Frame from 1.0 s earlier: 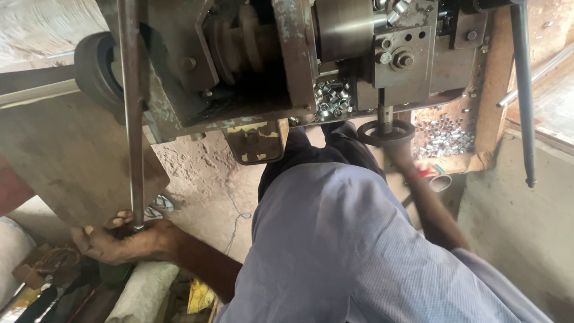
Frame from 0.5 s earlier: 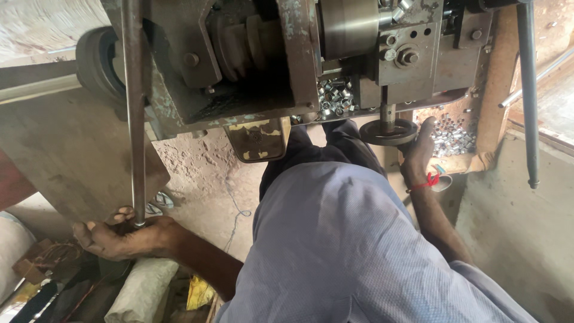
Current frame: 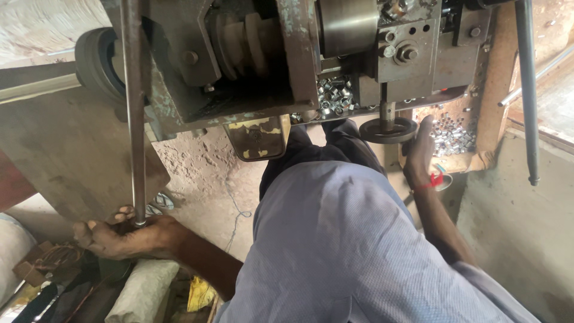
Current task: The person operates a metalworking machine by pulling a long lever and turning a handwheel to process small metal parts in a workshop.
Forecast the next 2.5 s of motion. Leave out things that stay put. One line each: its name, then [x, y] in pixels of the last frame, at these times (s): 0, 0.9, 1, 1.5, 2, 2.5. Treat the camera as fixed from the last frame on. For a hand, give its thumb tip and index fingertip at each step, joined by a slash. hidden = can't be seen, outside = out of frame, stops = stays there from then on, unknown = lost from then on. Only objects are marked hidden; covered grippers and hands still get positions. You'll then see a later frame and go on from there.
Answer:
left hand: [120, 212]/[96, 222] [126, 210]/[98, 229] [115, 210]/[86, 224] [113, 219]/[87, 219] [88, 230]/[74, 219] [91, 231]/[78, 216]
right hand: [428, 118]/[403, 131] [379, 134]/[375, 127] [360, 137]/[363, 131] [375, 142]/[376, 136] [431, 121]/[398, 126] [355, 140]/[355, 138]

